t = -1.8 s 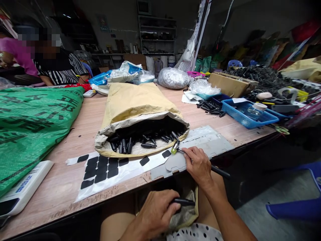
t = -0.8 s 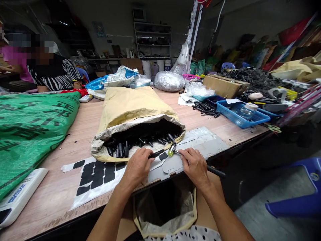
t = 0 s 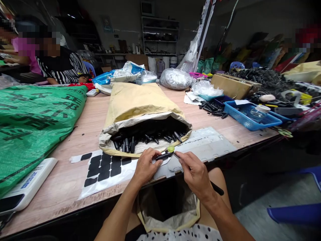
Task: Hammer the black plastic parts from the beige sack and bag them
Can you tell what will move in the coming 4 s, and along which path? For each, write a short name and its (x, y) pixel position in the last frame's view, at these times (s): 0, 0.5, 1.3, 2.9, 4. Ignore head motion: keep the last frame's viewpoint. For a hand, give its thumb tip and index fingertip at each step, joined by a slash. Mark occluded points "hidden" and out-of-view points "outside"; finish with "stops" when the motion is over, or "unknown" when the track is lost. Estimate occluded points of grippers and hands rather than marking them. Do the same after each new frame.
small mallet with yellow head and black grip: (195, 170) (188, 172) (202, 163) (203, 162) (193, 173)
black plastic part: (164, 157) (160, 157) (177, 181) hidden hidden
black plastic part: hidden hidden hidden (143, 148) (163, 156)
left hand: (160, 160)/(161, 156) (160, 160)/(161, 158) (173, 186)/(174, 181) (144, 151)/(141, 149) (162, 158)/(163, 156)
right hand: (183, 160)/(174, 152) (176, 163)/(167, 155) (189, 155)/(183, 150) unknown

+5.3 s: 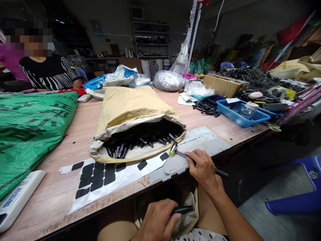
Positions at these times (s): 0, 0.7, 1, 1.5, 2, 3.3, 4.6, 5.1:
small mallet with yellow head and black grip: (199, 163) (198, 162) (198, 162) (196, 166) (185, 175) (197, 166) stops
black plastic part: hidden hidden (147, 143) (159, 159) (155, 160) (175, 195) hidden hidden
black plastic part: hidden hidden hidden hidden hidden hidden (173, 142) (158, 158)
left hand: (177, 215)/(178, 214) (145, 137)/(143, 133) (146, 147)/(145, 145) (154, 164)/(154, 160) (155, 164)/(155, 160) (170, 196)/(173, 193) (171, 146)/(172, 142) (157, 161)/(158, 157)
right hand: (189, 157)/(185, 154) (189, 157)/(185, 154) (189, 157)/(185, 154) (188, 160)/(183, 153) (177, 170)/(168, 161) (187, 159)/(181, 153) stops

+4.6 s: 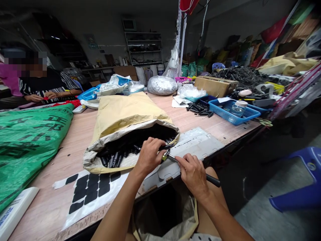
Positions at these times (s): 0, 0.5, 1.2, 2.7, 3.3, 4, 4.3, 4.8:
small mallet with yellow head and black grip: (191, 169) (192, 170) (179, 179) (194, 163) (194, 163) (193, 163) (193, 162) (184, 175)
black plastic part: (166, 147) (153, 164) (150, 165) hidden hidden hidden hidden hidden
black plastic part: hidden hidden hidden hidden (115, 158) (133, 158) (153, 166) (153, 166)
left hand: (165, 150)/(165, 147) (152, 167)/(153, 163) (151, 168)/(152, 165) (168, 228)/(176, 225) (119, 155)/(112, 158) (134, 162)/(131, 161) (153, 169)/(152, 166) (153, 168)/(153, 165)
right hand: (181, 162)/(175, 157) (182, 162)/(177, 156) (169, 172)/(160, 165) (184, 156)/(180, 152) (184, 156)/(180, 151) (184, 157)/(180, 152) (183, 157)/(180, 152) (176, 167)/(169, 160)

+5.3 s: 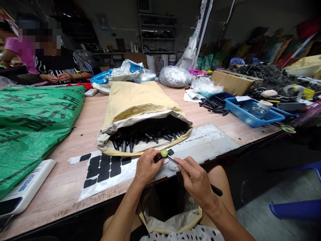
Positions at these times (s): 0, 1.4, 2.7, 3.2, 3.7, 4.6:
small mallet with yellow head and black grip: (192, 173) (203, 158) (203, 159) (203, 163) (193, 170) (207, 158)
black plastic part: hidden hidden (165, 152) (165, 153) (163, 154) (183, 180)
left hand: (162, 158)/(163, 155) (176, 207)/(176, 198) (163, 155)/(164, 151) (163, 156)/(164, 153) (163, 156)/(165, 155) (179, 185)/(180, 181)
right hand: (183, 166)/(174, 158) (192, 153)/(189, 148) (191, 153)/(189, 148) (193, 154)/(189, 149) (181, 162)/(176, 156) (196, 151)/(193, 147)

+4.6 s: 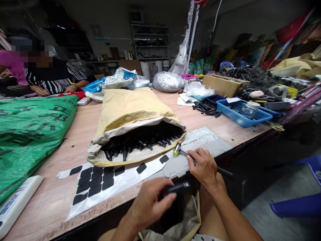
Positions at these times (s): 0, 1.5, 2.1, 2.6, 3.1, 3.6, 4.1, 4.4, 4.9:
small mallet with yellow head and black grip: (202, 162) (202, 163) (192, 175) (195, 169) (203, 161) stops
black plastic part: hidden hidden hidden hidden hidden hidden hidden (139, 145) (161, 160)
left hand: (173, 193)/(175, 190) (159, 162)/(159, 161) (159, 164)/(159, 161) (159, 160)/(159, 161) (158, 160)/(158, 167) (174, 220)/(177, 215) (145, 140)/(140, 153) (142, 147)/(138, 156) (161, 164)/(159, 160)
right hand: (190, 156)/(188, 152) (191, 156)/(188, 152) (180, 166)/(174, 159) (184, 160)/(179, 154) (190, 154)/(186, 150) stops

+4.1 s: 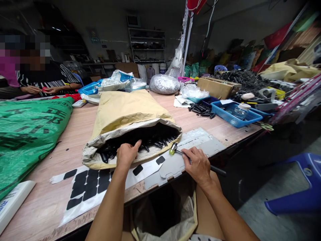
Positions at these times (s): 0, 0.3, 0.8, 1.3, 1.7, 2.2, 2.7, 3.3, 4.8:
small mallet with yellow head and black grip: (197, 161) (198, 161) (198, 161) (196, 164) (189, 171) (192, 168) (199, 157) stops
black plastic part: hidden (135, 147) (157, 161) (157, 161) (157, 161) (157, 162) (150, 154) (174, 210) hidden
left hand: (141, 141)/(137, 154) (138, 148)/(135, 157) (157, 165)/(155, 161) (157, 163)/(156, 161) (157, 163)/(156, 161) (156, 164)/(156, 162) (150, 155)/(148, 151) (172, 216)/(172, 217) (159, 165)/(157, 160)
right hand: (185, 155)/(182, 151) (186, 155)/(182, 151) (186, 155)/(183, 151) (186, 155)/(182, 151) (178, 162)/(172, 158) (180, 160)/(176, 155) (187, 152)/(184, 149) stops

